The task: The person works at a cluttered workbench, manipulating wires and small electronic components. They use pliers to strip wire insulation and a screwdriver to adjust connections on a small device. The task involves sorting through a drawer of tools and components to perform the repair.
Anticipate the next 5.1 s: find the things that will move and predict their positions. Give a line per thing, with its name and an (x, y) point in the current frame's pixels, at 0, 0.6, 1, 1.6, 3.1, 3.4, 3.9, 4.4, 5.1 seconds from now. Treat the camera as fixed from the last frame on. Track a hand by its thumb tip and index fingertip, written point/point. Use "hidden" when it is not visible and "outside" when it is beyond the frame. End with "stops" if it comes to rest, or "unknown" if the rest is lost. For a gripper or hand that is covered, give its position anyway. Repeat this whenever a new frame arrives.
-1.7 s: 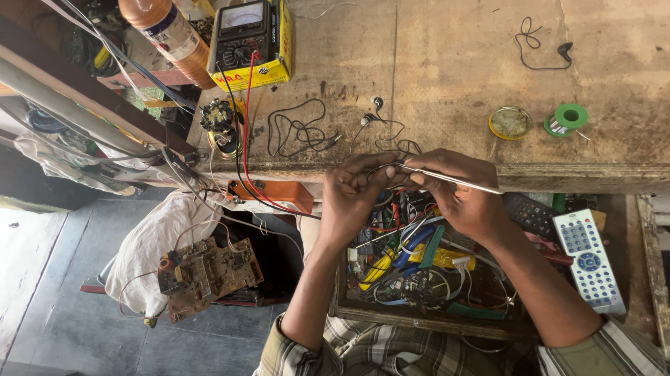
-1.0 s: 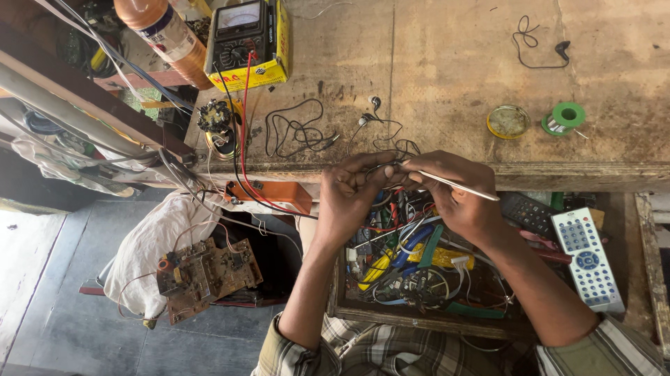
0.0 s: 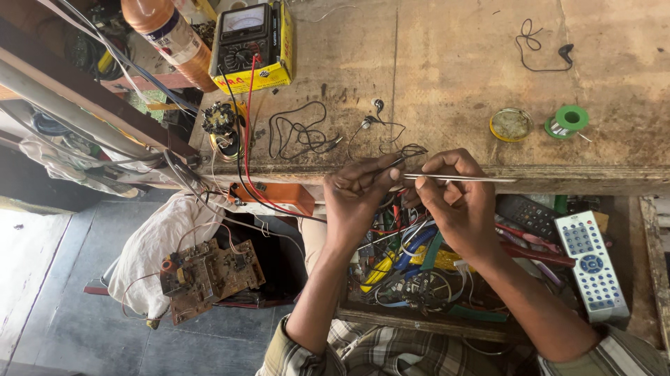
metal tweezers: (459, 179) (460, 186) (457, 189) (455, 189) (456, 193) (456, 193) (456, 192) (460, 192) (477, 170)
right hand: (421, 181)/(425, 171) (426, 181)/(429, 171) (422, 181)/(423, 169) (420, 181)/(421, 171) (420, 184)/(420, 172) (420, 184)/(421, 171) (419, 185)/(421, 172) (421, 182)/(424, 171) (452, 154)/(457, 149)

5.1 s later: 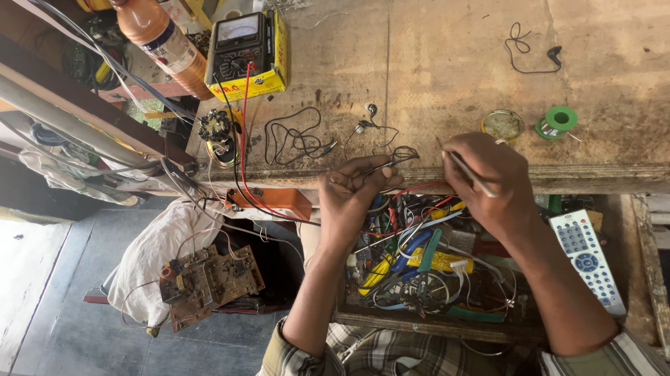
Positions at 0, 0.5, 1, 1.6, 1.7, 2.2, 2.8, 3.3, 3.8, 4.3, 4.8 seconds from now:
metal tweezers: (467, 169) (466, 161) (457, 163) (432, 174) (432, 174) (434, 173) (524, 143) (474, 152) (459, 150) (442, 159) (442, 160)
black wired earphones: (385, 164) (389, 167) (389, 168) (392, 166) (392, 166) (391, 165) (399, 152) (407, 151) stops
left hand: (384, 172)/(387, 160) (386, 175)/(389, 162) (387, 178)/(392, 164) (393, 176)/(400, 162) (394, 175)/(398, 158) (390, 173)/(396, 164) (393, 159)/(398, 157) (403, 153)/(407, 159) (404, 153)/(403, 165) stops
right hand: (443, 154)/(447, 149) (450, 151)/(436, 136) (436, 162)/(432, 144) (410, 177)/(411, 159) (418, 170)/(411, 157) (420, 174)/(411, 159) (484, 129)/(479, 122) (452, 135)/(447, 122) (438, 146)/(430, 142) (418, 152)/(415, 152) (418, 152)/(416, 150)

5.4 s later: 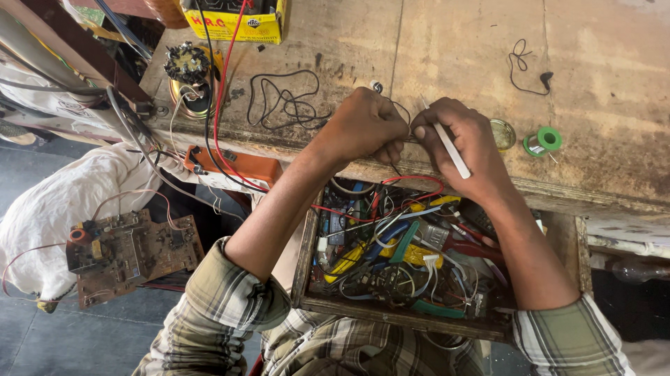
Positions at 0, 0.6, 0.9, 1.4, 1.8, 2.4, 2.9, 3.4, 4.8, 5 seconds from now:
metal tweezers: (446, 140) (455, 140) (460, 135) (457, 139) (461, 137) stops

